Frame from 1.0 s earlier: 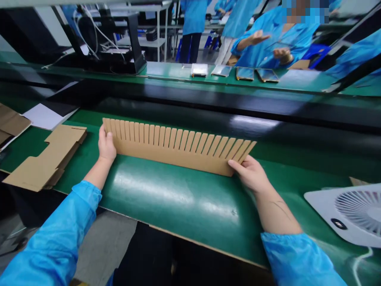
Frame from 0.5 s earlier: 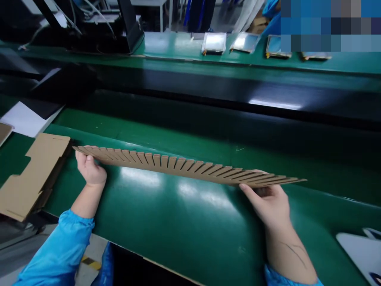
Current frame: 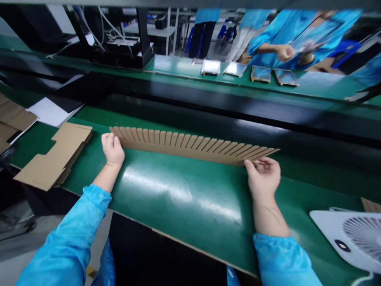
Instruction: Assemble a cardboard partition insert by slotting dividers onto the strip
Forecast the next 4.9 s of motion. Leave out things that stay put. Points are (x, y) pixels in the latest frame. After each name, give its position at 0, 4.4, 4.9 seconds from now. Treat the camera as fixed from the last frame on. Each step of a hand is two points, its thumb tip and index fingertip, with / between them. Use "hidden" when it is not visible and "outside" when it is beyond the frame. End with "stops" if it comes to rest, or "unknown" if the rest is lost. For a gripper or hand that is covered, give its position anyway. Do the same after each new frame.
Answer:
notched cardboard divider: (57, 155) (45, 165) (52, 166)
left hand: (116, 135)/(119, 136) outside outside

